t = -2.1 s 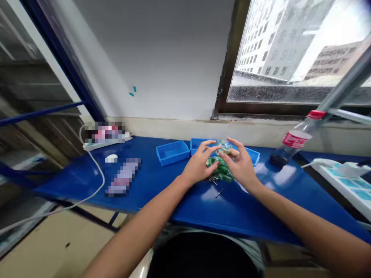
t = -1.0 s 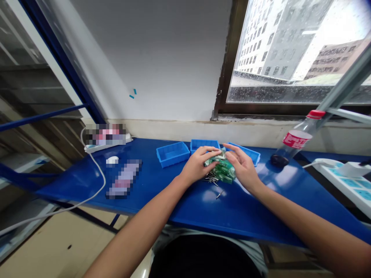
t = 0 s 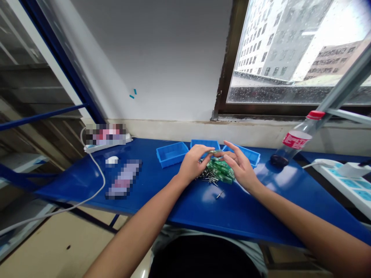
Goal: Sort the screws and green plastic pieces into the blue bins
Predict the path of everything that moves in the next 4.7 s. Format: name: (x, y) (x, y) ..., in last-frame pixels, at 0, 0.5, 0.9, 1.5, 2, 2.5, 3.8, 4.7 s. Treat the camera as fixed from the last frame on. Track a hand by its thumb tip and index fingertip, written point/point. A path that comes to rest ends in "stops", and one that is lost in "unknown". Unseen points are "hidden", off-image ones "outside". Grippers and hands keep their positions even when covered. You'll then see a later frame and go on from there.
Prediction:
small clear green plastic bag: (217, 154) (181, 144) (177, 150) (178, 152) stops
left hand: (211, 156)/(215, 150) (177, 144)/(178, 140) (175, 148)/(173, 144) (194, 146)/(195, 148) (203, 153)/(203, 157) (207, 157)/(208, 159) (208, 158)/(209, 159) (215, 159)/(217, 155)
right hand: (225, 158)/(224, 143) (222, 161)/(222, 147) (220, 162)/(218, 149) (206, 183)/(193, 181) (203, 183)/(196, 186) (202, 183)/(199, 187) (204, 182)/(197, 186) (219, 162)/(216, 157)

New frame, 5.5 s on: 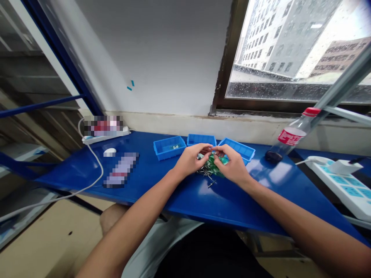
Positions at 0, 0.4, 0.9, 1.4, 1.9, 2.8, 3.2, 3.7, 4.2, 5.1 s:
small clear green plastic bag: hidden hidden hidden hidden (208, 157) (212, 147) (213, 149) (212, 151) (215, 147) (212, 152)
small metal screw: (212, 152) (210, 153) (213, 152) (229, 145) hidden hidden hidden hidden hidden hidden
left hand: (211, 155)/(214, 149) (211, 156)/(214, 154) (210, 156)/(213, 145) (211, 163)/(209, 153) (207, 158)/(209, 153) (210, 153)/(210, 141) (213, 157)/(216, 145) (209, 152)/(214, 146) (213, 156)/(217, 149) (207, 150)/(210, 150)
right hand: (216, 157)/(213, 152) (216, 156)/(212, 155) (215, 156)/(216, 153) (230, 147)/(228, 146) (215, 160)/(211, 160) (218, 155)/(216, 142) (217, 153)/(219, 143) (217, 154)/(216, 148) (219, 151)/(224, 145) (218, 154)/(215, 152)

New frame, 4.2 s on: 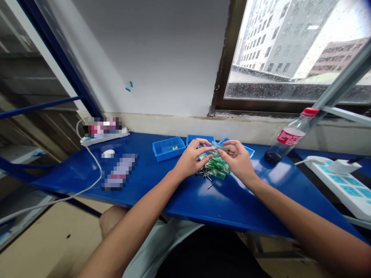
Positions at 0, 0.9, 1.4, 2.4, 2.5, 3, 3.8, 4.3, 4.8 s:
small clear green plastic bag: (214, 148) (212, 153) (208, 145) (207, 147) (208, 150) (205, 150) (206, 146) (198, 141) (178, 141)
left hand: (213, 157)/(216, 149) (207, 151)/(210, 150) (205, 155)/(212, 147) (206, 155)/(209, 146) (207, 156)/(207, 144) (200, 154)/(205, 146) (209, 159)/(210, 151) (196, 147)/(197, 141) (172, 143)/(177, 141)
right hand: (219, 151)/(223, 146) (218, 155)/(215, 153) (220, 154)/(212, 149) (214, 157)/(212, 146) (214, 157)/(212, 150) (213, 156)/(212, 150) (213, 157)/(207, 155) (215, 154)/(213, 144) (213, 158)/(208, 153)

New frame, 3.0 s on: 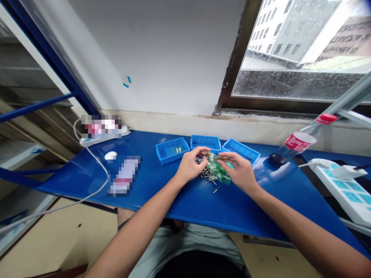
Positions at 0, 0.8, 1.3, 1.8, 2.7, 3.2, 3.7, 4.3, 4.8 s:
small clear green plastic bag: (212, 158) (215, 156) (206, 149) (183, 145) (181, 151) stops
left hand: (207, 159)/(212, 151) (217, 166)/(217, 157) (202, 152)/(203, 146) (177, 146)/(181, 144) (203, 159)/(208, 159) (213, 165)/(217, 163) (214, 163)/(216, 161) (214, 166)/(218, 160) (214, 168)/(216, 152)
right hand: (220, 162)/(219, 156) (221, 165)/(214, 163) (223, 161)/(220, 151) (220, 164)/(215, 159) (212, 182)/(206, 182) (220, 165)/(219, 164) (219, 167)/(218, 164) (216, 169)/(215, 165) (218, 165)/(218, 165)

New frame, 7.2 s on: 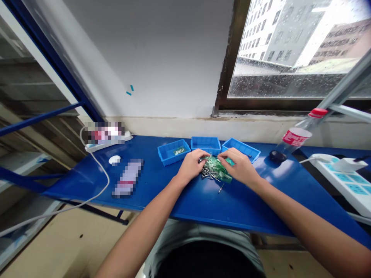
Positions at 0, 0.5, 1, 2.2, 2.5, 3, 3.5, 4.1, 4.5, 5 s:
small clear green plastic bag: (212, 161) (211, 155) (214, 155) (216, 154) (219, 156) (217, 155) (215, 154) (213, 154) (215, 157) (205, 148)
left hand: (206, 161)/(211, 158) (205, 152)/(208, 151) (216, 161)/(215, 150) (214, 160)/(212, 148) (217, 167)/(220, 156) (215, 158)/(216, 154) (207, 155)/(211, 157) (214, 158)/(214, 156) (211, 158)/(213, 157) (202, 149)/(201, 147)
right hand: (221, 159)/(218, 160) (219, 159)/(218, 153) (216, 161)/(218, 153) (218, 160)/(219, 151) (221, 157)/(222, 148) (220, 159)/(221, 151) (224, 158)/(221, 160) (220, 159)/(221, 150) (221, 158)/(220, 158) (223, 157)/(218, 156)

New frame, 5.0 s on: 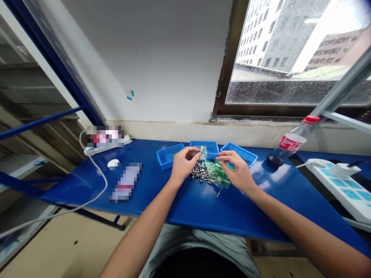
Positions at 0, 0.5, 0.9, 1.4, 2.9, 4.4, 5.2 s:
small clear green plastic bag: (203, 153) (164, 150) (164, 154) hidden (165, 160) stops
left hand: (200, 154)/(200, 152) (165, 152)/(167, 150) (164, 155)/(166, 151) (173, 151)/(175, 150) (208, 162)/(214, 160) (216, 165)/(212, 148) (217, 165)/(211, 165)
right hand: (221, 162)/(216, 161) (220, 164)/(215, 163) (216, 169)/(210, 168) (209, 196)/(205, 184) (219, 178)/(208, 178) (220, 166)/(219, 169) (217, 168)/(217, 171)

